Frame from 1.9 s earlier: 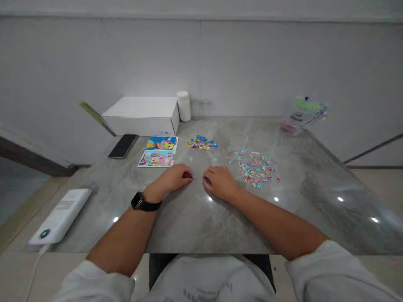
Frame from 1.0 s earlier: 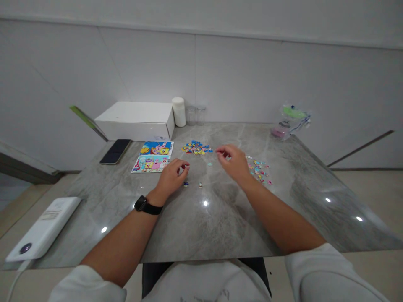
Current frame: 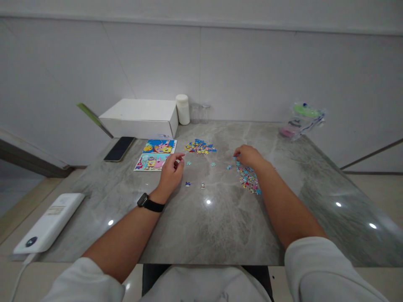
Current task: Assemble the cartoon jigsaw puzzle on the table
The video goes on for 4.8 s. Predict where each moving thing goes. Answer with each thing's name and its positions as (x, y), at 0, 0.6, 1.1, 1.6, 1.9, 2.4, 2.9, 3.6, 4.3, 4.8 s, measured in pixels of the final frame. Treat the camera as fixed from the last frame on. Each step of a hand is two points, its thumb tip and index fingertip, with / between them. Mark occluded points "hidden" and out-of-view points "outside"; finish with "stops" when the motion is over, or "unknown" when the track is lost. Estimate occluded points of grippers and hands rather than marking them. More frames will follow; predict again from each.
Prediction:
turquoise puzzle piece: (234, 157) (234, 157) (234, 157) (234, 158) (229, 149) (205, 165) (201, 165) stops
left hand: (182, 161)/(184, 157) (184, 162)/(186, 157) (184, 162)/(187, 158) (185, 163)/(188, 158) (185, 163)/(188, 158) (188, 166)/(192, 164) (193, 169)/(197, 167) (201, 178)/(204, 169) (195, 170)/(197, 163) (194, 168)/(195, 162)
right hand: (238, 159)/(235, 157) (237, 158)/(234, 157) (241, 151)/(239, 150) (235, 160)/(235, 157) (229, 150)/(232, 150) (207, 164)/(206, 164) (202, 164)/(201, 163) (227, 142)/(226, 145) (276, 124)/(276, 116) (278, 165)/(274, 163)

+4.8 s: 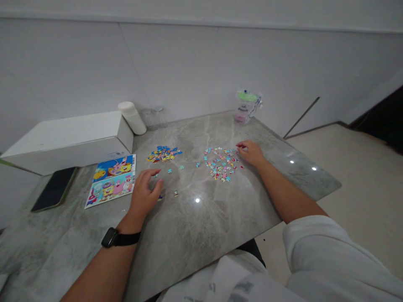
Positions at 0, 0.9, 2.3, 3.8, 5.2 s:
turquoise puzzle piece: hidden hidden (214, 164) (172, 151) (160, 171)
left hand: (160, 180)/(159, 173) (160, 180)/(161, 173) (159, 180)/(161, 173) (165, 161)/(164, 161) (151, 171)/(152, 170)
right hand: (238, 149)/(235, 148) (217, 167)/(208, 165) (220, 169)/(214, 172) (172, 153)/(171, 151) (163, 171)/(160, 171)

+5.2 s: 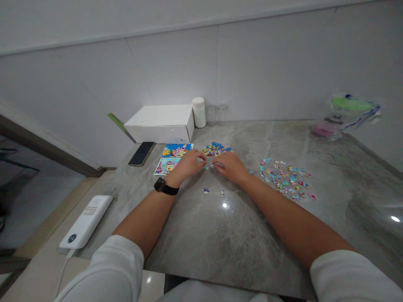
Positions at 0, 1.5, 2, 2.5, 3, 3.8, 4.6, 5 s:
right hand: (215, 166)/(212, 166) (266, 128)/(259, 127) (273, 154)/(272, 154) (285, 156)/(281, 155) (287, 162)/(285, 160) (280, 169)/(279, 168) (304, 173)/(290, 169) (304, 174)/(288, 168)

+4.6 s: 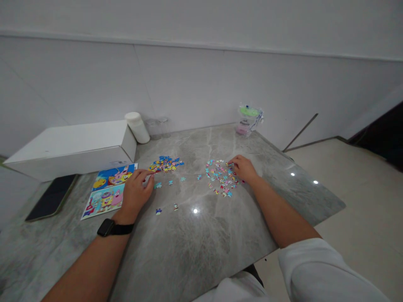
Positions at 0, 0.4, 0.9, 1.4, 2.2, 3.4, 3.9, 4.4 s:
turquoise puzzle piece: hidden hidden hidden hidden hidden (235, 164) (198, 153) (187, 171)
left hand: (153, 176)/(154, 174) (154, 176)/(156, 174) (154, 176)/(157, 174) (155, 177)/(157, 174) (155, 177)/(157, 175) (154, 177)/(158, 174) (157, 179)/(161, 175) (160, 180)/(166, 176)
right hand: (236, 165)/(228, 164) (236, 166)/(226, 164) (238, 164)/(231, 163) (235, 166)/(226, 163) (243, 164)/(234, 162) (233, 167)/(235, 165) (196, 155)/(200, 153) (188, 171)/(188, 170)

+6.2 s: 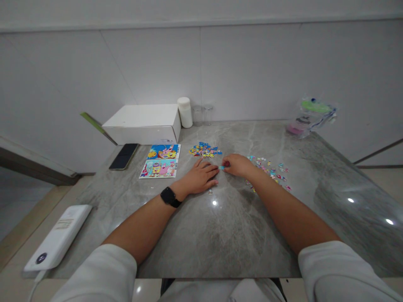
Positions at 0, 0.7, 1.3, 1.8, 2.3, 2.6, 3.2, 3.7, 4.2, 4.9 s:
turquoise puzzle piece: (222, 168) (219, 168) (216, 168) (213, 169) stops
left hand: (218, 183)/(221, 173) (200, 164)/(206, 161) (206, 169)/(207, 167) (207, 170)/(208, 168) (207, 170)/(207, 168) (206, 170)/(207, 168) (207, 170)/(210, 171) (208, 170)/(211, 170) (198, 165)/(207, 164) (197, 163)/(204, 157)
right hand: (225, 170)/(223, 167) (221, 171)/(219, 168) (218, 169)/(217, 166) (215, 169)/(213, 167) (212, 169)/(211, 167) (212, 170)/(211, 168) (216, 169)/(215, 168) (216, 168)/(214, 167) (216, 168)/(214, 167) (221, 157)/(217, 157)

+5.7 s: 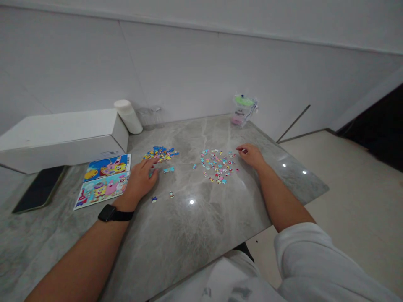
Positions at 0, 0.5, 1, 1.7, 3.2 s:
turquoise puzzle piece: hidden hidden (227, 158) (226, 159) (179, 152)
right hand: (241, 152)/(236, 151) (229, 158)/(224, 157) (230, 159)/(224, 161) (228, 160)/(226, 158) (180, 151)/(180, 151)

